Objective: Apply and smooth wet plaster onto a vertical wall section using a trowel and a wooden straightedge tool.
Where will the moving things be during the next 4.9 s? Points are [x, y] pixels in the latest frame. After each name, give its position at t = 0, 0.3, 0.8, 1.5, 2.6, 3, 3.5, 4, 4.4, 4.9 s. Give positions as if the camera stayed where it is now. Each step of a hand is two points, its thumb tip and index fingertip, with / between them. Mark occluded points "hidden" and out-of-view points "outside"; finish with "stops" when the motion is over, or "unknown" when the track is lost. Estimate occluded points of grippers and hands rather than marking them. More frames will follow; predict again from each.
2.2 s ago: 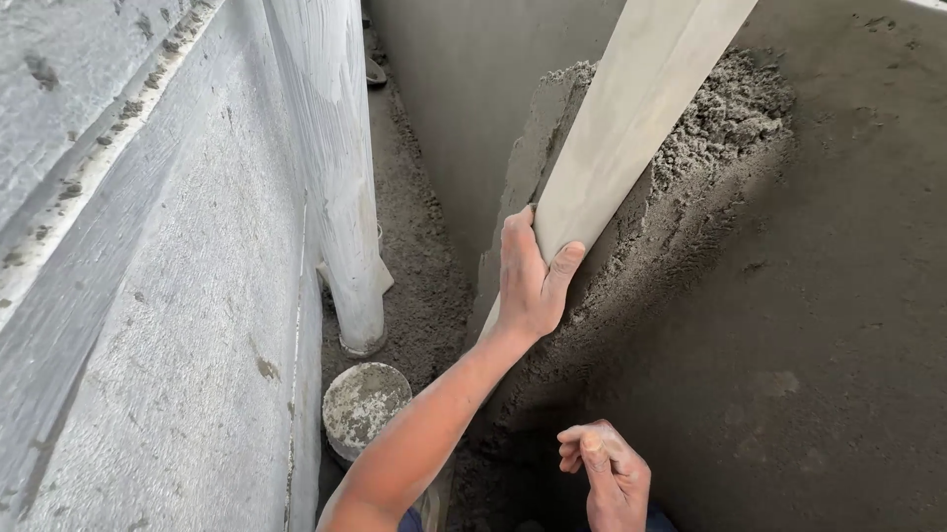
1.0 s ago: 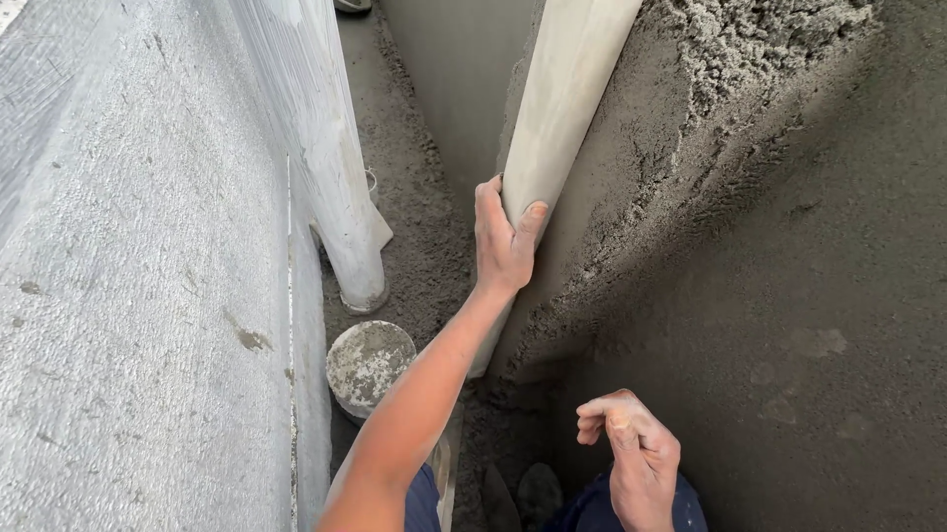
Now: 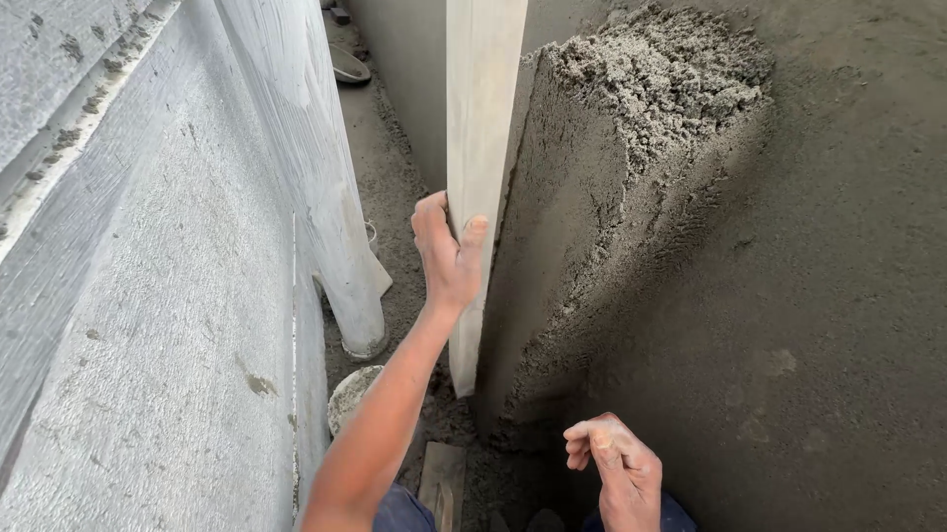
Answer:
long pale straightedge: [478, 155] [447, 128] [475, 148] [476, 162] [500, 167] [516, 139] [471, 181] [486, 177] [498, 168] [572, 126]
left hand: [482, 221]/[458, 198] [452, 138]/[435, 122] [477, 181]/[456, 168] [480, 195]/[461, 195] [493, 238]/[480, 229] [518, 202]/[485, 180] [472, 248]/[456, 239] [486, 236]/[469, 228] [496, 227]/[479, 218] [562, 183]/[523, 164]

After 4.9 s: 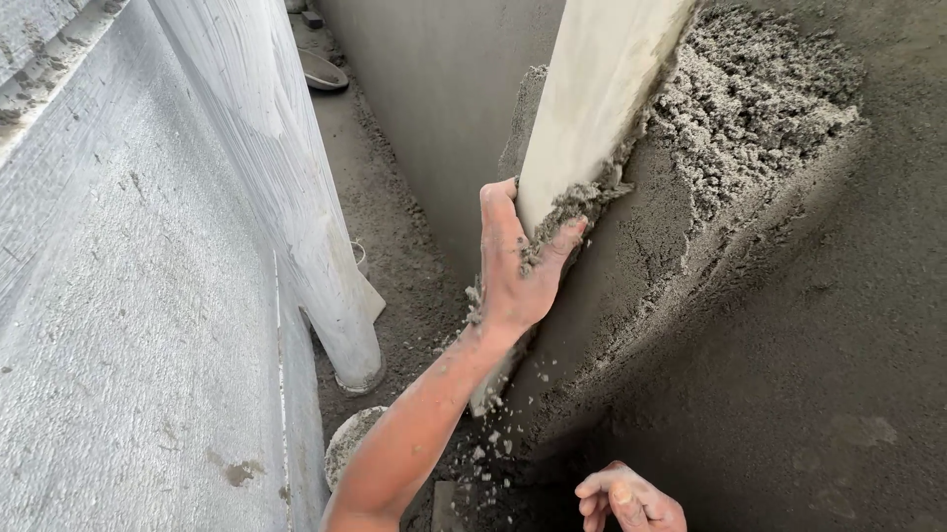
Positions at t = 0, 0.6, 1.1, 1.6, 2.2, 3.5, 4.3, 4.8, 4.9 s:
long pale straightedge: [580, 148] [475, 181] [474, 235] [475, 247] [504, 258] [513, 259] [576, 181] [586, 205] [589, 198]
left hand: [574, 216]/[523, 192] [471, 273]/[450, 251] [492, 266]/[468, 231] [481, 306]/[463, 284] [507, 343]/[482, 310] [501, 380]/[480, 348] [513, 415]/[488, 372] [512, 412]/[485, 370] [514, 392]/[482, 345]
right hand: [619, 481]/[592, 490] [629, 490]/[595, 495] [652, 502]/[607, 508] [652, 498]/[606, 504] [635, 484]/[592, 495] [620, 491]/[577, 499] [612, 467]/[578, 483] [619, 452]/[577, 470] [621, 456]/[582, 469]

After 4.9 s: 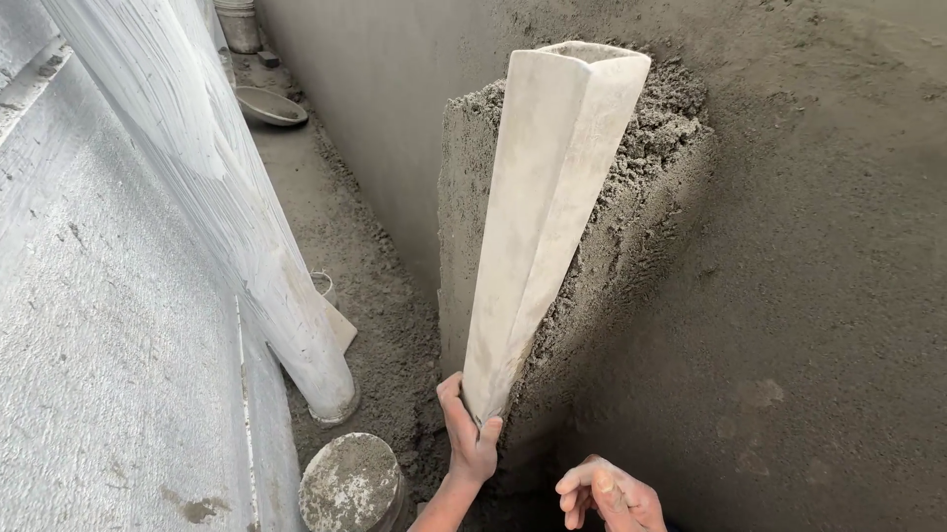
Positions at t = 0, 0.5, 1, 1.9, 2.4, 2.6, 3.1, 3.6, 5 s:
long pale straightedge: [537, 229] [512, 259] [512, 259] [512, 259] [538, 260] [545, 268] [561, 311] [428, 274] [464, 244]
left hand: [496, 417]/[463, 374] [469, 461]/[434, 434] [479, 469]/[458, 457] [493, 479]/[461, 424] [511, 430]/[472, 379] [519, 427]/[482, 371] [551, 408]/[496, 329] [448, 338]/[413, 292] [471, 340]/[447, 300]
right hand: [605, 468]/[570, 486] [617, 473]/[577, 495] [639, 474]/[596, 486] [646, 479]/[609, 495] [644, 489]/[601, 518] [646, 495]/[601, 523] [637, 500]/[591, 523] [641, 495]/[603, 515] [621, 494]/[587, 516]

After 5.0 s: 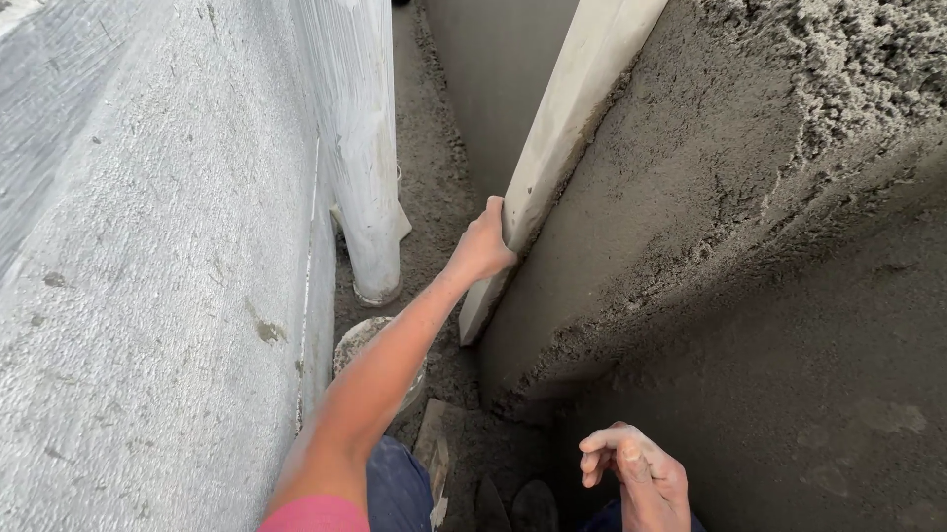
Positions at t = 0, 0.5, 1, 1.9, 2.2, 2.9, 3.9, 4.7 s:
long pale straightedge: [559, 133] [550, 162] [654, 140] [598, 146] [590, 141] [624, 109] [588, 107] [561, 114]
left hand: [513, 254]/[500, 206] [507, 271]/[496, 225] [575, 285]/[547, 217] [523, 319]/[502, 258] [510, 325]/[494, 270] [555, 272]/[517, 187] [507, 304]/[488, 243] [503, 285]/[480, 223]
right hand: [630, 437]/[585, 446] [611, 433]/[573, 444] [596, 425]/[563, 442] [598, 432]/[564, 447] [596, 436]/[562, 449] [584, 440]/[557, 451] [581, 435]/[556, 444] [573, 447]/[550, 457]

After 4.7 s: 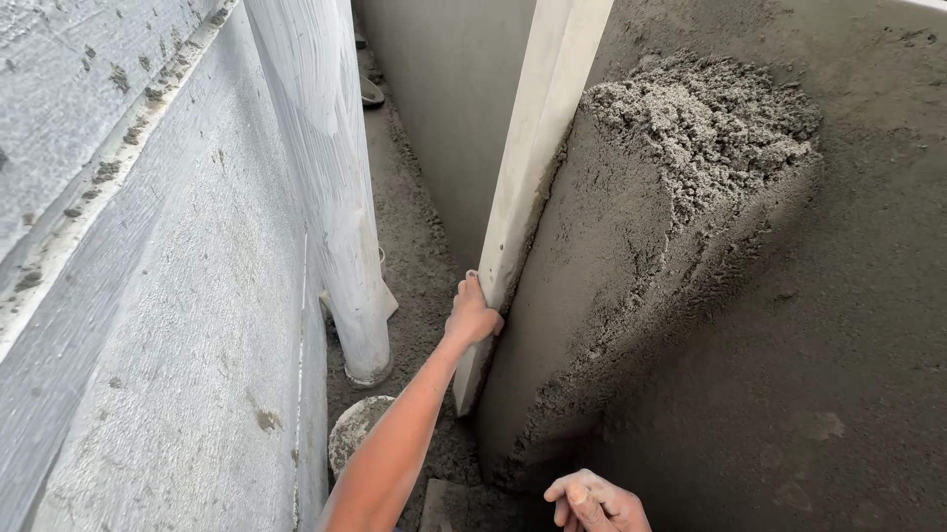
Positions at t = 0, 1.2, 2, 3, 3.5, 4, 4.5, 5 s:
long pale straightedge: [528, 170] [530, 148] [552, 160] [532, 213] [596, 226] [365, 255] [392, 310] [389, 342]
left hand: [495, 329]/[468, 272] [501, 314]/[472, 255] [500, 356]/[477, 296] [519, 403]/[504, 348] [606, 352]/[558, 246] [428, 421]/[385, 358] [430, 377]/[370, 332] [421, 375]/[359, 331]
right hand: [576, 487]/[556, 501] [566, 474]/[559, 491] [551, 486]/[544, 491] [561, 470]/[536, 482] [557, 494]/[534, 500] [540, 510]/[526, 502] [493, 454]/[487, 449] outside

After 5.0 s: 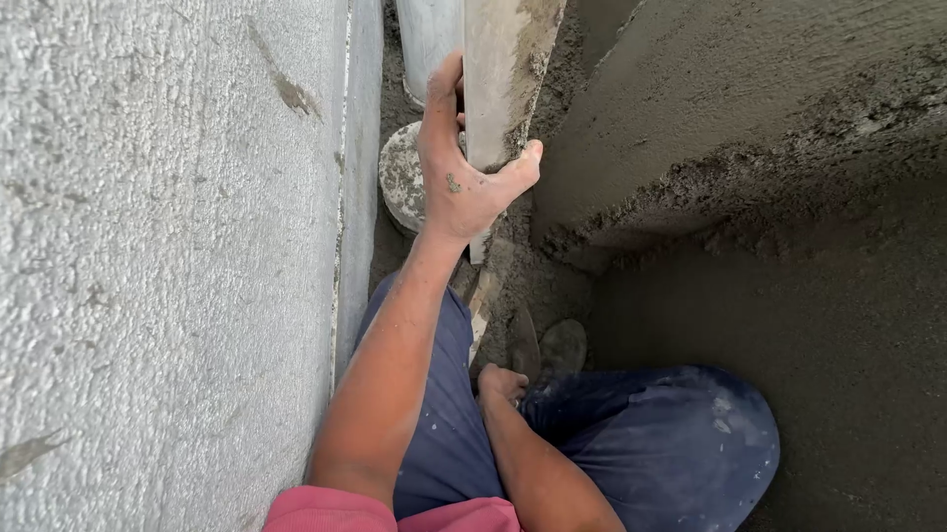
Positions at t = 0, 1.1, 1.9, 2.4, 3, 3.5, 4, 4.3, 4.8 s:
long pale straightedge: [503, 89] outside outside outside outside outside outside outside outside
steel trowel with wooden handle: [522, 347] [505, 283] [506, 156] [529, 177] [536, 171] [548, 191] [547, 163] [556, 172] [556, 135]
left hand: [533, 152]/[465, 56] [500, 143]/[432, 25] [495, 133]/[441, 27] [502, 137]/[428, 11] [505, 147]/[431, 18] [509, 153]/[417, 8] [499, 164]/[424, 18] [496, 165]/[418, 18] [499, 169]/[429, 35]
right hand: [510, 375]/[527, 379] [485, 322]/[502, 327] [492, 199]/[493, 194] [498, 197]/[498, 204] [445, 178]/[512, 159] [480, 210]/[497, 213] [508, 179]/[505, 174] [501, 212]/[510, 211] [524, 169]/[521, 171]

